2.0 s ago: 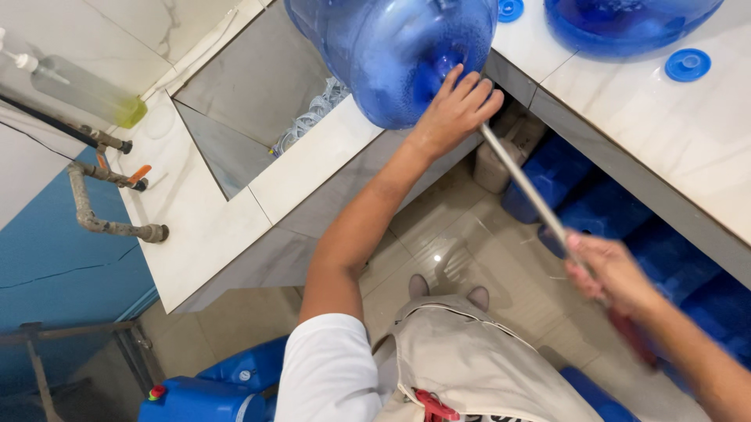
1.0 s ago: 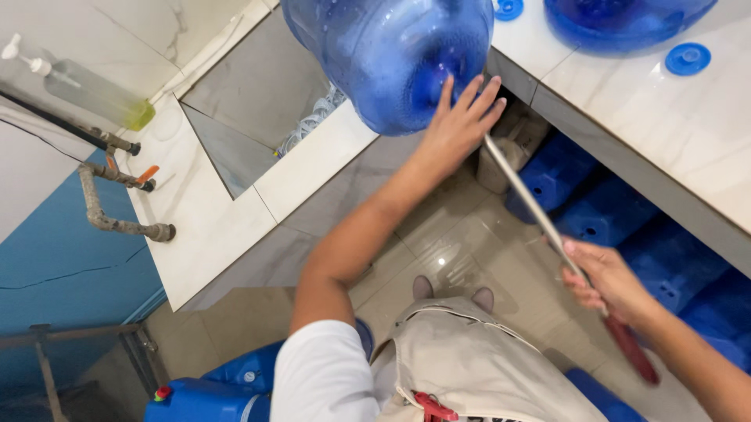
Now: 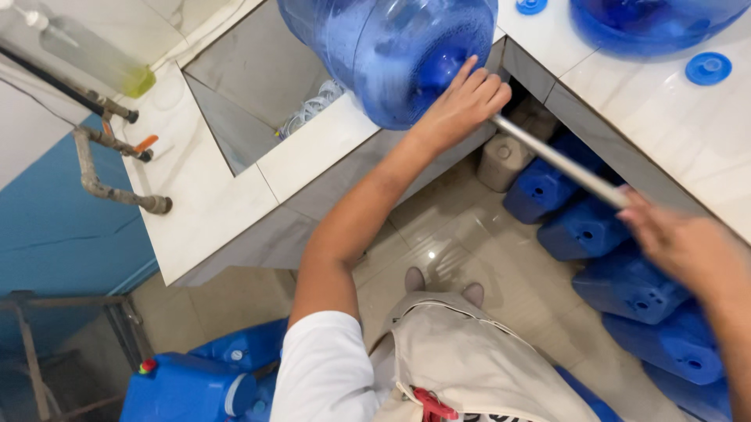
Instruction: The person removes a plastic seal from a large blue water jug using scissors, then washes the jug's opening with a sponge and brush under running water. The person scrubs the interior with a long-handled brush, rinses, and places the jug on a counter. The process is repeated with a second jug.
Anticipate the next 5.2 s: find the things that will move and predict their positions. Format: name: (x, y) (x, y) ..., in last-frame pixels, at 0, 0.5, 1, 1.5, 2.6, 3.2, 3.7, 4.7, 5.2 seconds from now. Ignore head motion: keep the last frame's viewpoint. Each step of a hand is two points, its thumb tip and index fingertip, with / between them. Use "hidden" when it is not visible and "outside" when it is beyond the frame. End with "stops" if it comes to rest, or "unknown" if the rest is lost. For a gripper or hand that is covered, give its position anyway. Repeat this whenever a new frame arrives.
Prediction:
large blue water jug: (397, 49) (415, 44) (410, 29) (406, 27) (405, 15) (413, 2) (404, 7) (412, 12) (405, 3)
long metal bottle brush with red handle: (569, 168) (546, 170) (550, 197) (550, 165) (552, 155) (551, 132) (537, 117) (559, 105) (480, 74)
left hand: (487, 101)/(502, 88) (478, 122)/(502, 95) (489, 117)/(526, 86) (506, 127)/(535, 96) (499, 107)/(533, 71) (505, 94)/(529, 61) (494, 102)/(527, 61) (505, 105)/(525, 63) (501, 101)/(523, 58)
right hand: (611, 218)/(607, 199) (591, 211)/(585, 196) (581, 224)/(563, 222) (563, 174)/(542, 176) (577, 185)/(560, 182) (578, 159)/(562, 162) (564, 134)/(552, 129) (598, 148)/(621, 132) (532, 106)/(537, 112)

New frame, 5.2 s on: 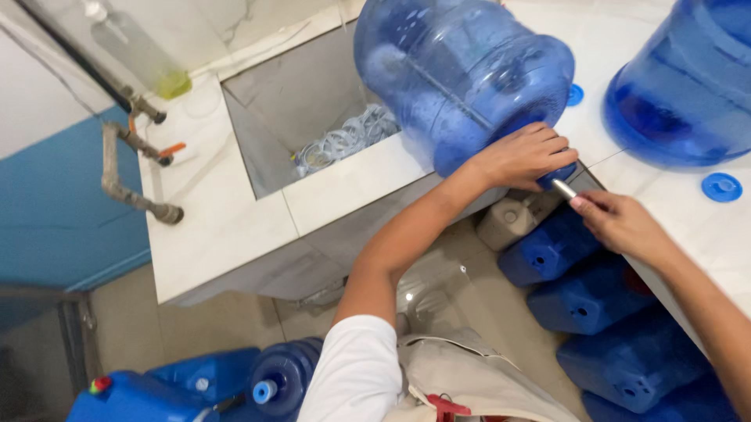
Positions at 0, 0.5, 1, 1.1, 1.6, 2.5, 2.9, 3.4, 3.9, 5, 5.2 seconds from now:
large blue water jug: (465, 80) (453, 76) (457, 78) (460, 77) (461, 79) (450, 78) (450, 83) (464, 81) (474, 69) (304, 7) outside
long metal bottle brush with red handle: (522, 156) (523, 138) (510, 138) (512, 142) (515, 134) (595, 250) (580, 277) (589, 318) (606, 268) (440, 64) (479, 63)
left hand: (539, 186)/(571, 154) (537, 170)/(566, 137) (536, 180)/(568, 148) (535, 184)/(568, 151) (538, 183)/(567, 152) (529, 178)/(562, 151) (525, 187)/(557, 164) (519, 197)/(556, 182) (530, 201)/(571, 183) outside outside
right hand: (571, 198)/(572, 202) (569, 190)/(574, 190) (561, 184)/(561, 190) (572, 188)/(564, 199) (579, 188)/(564, 200) (636, 351)/(644, 327) (546, 211)/(548, 230) (569, 268)/(563, 278) (598, 261)/(594, 279) (409, 97)/(410, 94) (386, 68)/(383, 64)

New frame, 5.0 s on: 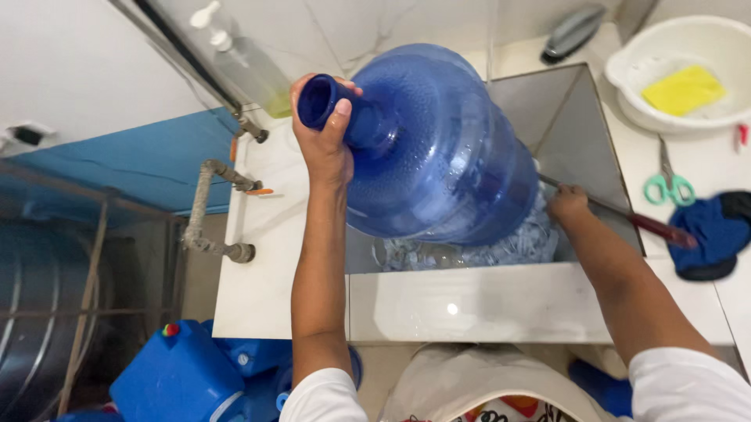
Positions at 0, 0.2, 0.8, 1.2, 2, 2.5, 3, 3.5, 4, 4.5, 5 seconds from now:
large blue water jug: (432, 147) (464, 144) (535, 155) (545, 183) (486, 183) (475, 170) (491, 166) (515, 167) (521, 173) (506, 202) (490, 208)
long metal bottle brush with red handle: (604, 205) (677, 247) (548, 235) stops
grey scrub brush: (573, 34) (573, 34) (573, 34) (573, 34) (573, 34) (573, 34) (573, 34) (567, 23) (546, 53) (568, 121) (494, 139)
orange valve lever: (259, 191) (259, 191) (259, 191) (259, 191) (259, 191) (252, 188) (240, 188) stops
left hand: (349, 102)/(324, 74) (302, 113)/(287, 84) (440, 153)/(459, 167) (463, 178)/(485, 190) (345, 176)/(353, 180) (231, 178)/(249, 174) (479, 115)/(456, 96) (523, 113)/(516, 94) (525, 123)/(497, 107) (500, 165)/(468, 136) (465, 177)/(436, 155)
right hand: (539, 200)/(543, 191) (523, 162)/(521, 148) (620, 116)/(622, 109) (605, 153)/(634, 155) (517, 157)/(547, 138) (468, 114)/(484, 95) (471, 92)/(466, 100) (543, 26)/(548, 15) (518, 62)/(529, 38) (494, 126)/(518, 130) (432, 165)/(449, 148)

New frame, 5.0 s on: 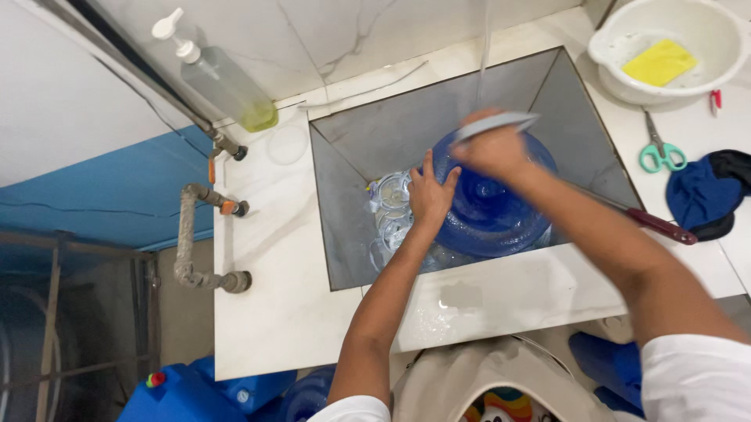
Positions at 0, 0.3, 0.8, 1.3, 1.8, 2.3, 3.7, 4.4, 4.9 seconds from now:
large blue water jug: (493, 197) (482, 197) (477, 175) (476, 177) (468, 162) (461, 165) (457, 154) (455, 165) (459, 163)
grey scrub brush: (495, 125) (492, 122) (487, 167) (509, 132) (498, 190) (513, 161) (567, 31) stops
left hand: (464, 169)/(430, 150) (451, 170)/(423, 159) (435, 160)/(408, 138) (438, 158)/(409, 136) (427, 147)/(400, 130) (425, 154)/(398, 135) (414, 146)/(383, 144) (464, 127)/(428, 105) (469, 129)/(432, 113)
right hand: (435, 159)/(449, 140) (448, 141)/(468, 130) (450, 191)/(467, 172) (447, 172)/(466, 153) (466, 199)/(484, 185) (467, 178)/(482, 164) (470, 77)/(466, 85) (456, 73)/(455, 83) (458, 68)/(458, 86)

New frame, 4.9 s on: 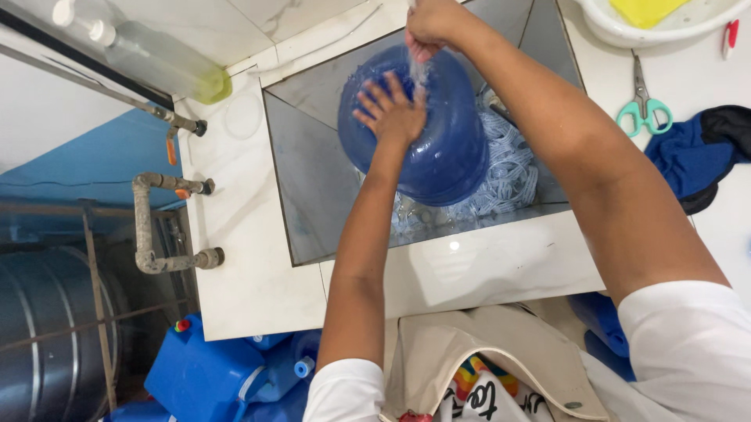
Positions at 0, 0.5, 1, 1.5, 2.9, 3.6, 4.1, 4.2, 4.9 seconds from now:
large blue water jug: (417, 127) (423, 126) (417, 123) (417, 131) (432, 148) (506, 11) outside outside outside
left hand: (423, 87)/(385, 69) (438, 84)/(410, 59) (422, 77)/(388, 64) (413, 108)/(403, 76) (337, 148)/(342, 146) (342, 103)/(384, 93) (316, 107)/(359, 89) (322, 106)/(365, 86) (296, 124)/(321, 96)
right hand: (391, 22)/(392, 44) (390, 20)/(390, 40) (395, 26)/(394, 45) (397, 16)/(395, 34) (448, 129)/(501, 84) (540, 1)/(482, 8) outside/(463, 1) outside/(450, 1) outside

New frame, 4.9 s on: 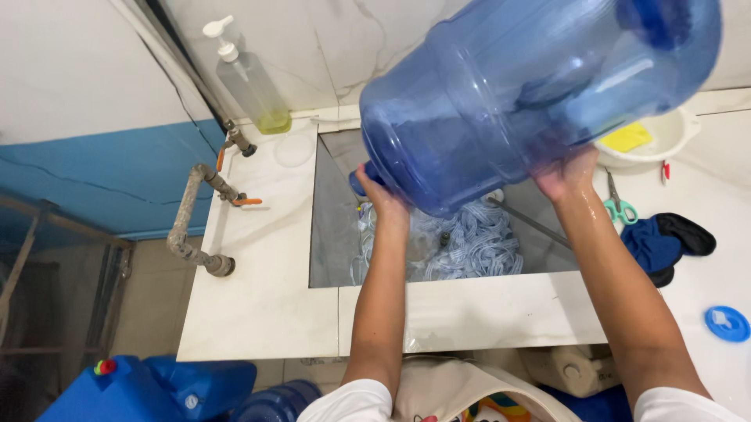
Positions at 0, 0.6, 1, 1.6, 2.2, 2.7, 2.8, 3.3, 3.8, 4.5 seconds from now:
large blue water jug: (534, 94) (529, 92) (521, 71) (520, 77) (524, 88) (481, 109) (457, 106) (445, 82) (654, 160) hidden
left hand: (357, 160)/(382, 146) (319, 132)/(341, 112) (321, 133)/(351, 120) (336, 126)/(364, 115) (336, 122)/(364, 112) (381, 155)/(406, 145) (403, 162)/(428, 154) (492, 188)/(517, 188) (570, 257)/(595, 255) outside
right hand: (579, 112)/(547, 105) (593, 121)/(554, 98) (571, 82)/(540, 75) (492, 106)/(512, 74) (580, 74)/(530, 61) (593, 58)/(536, 44) (562, 74)/(535, 61) (710, 310)/outside outside unknown

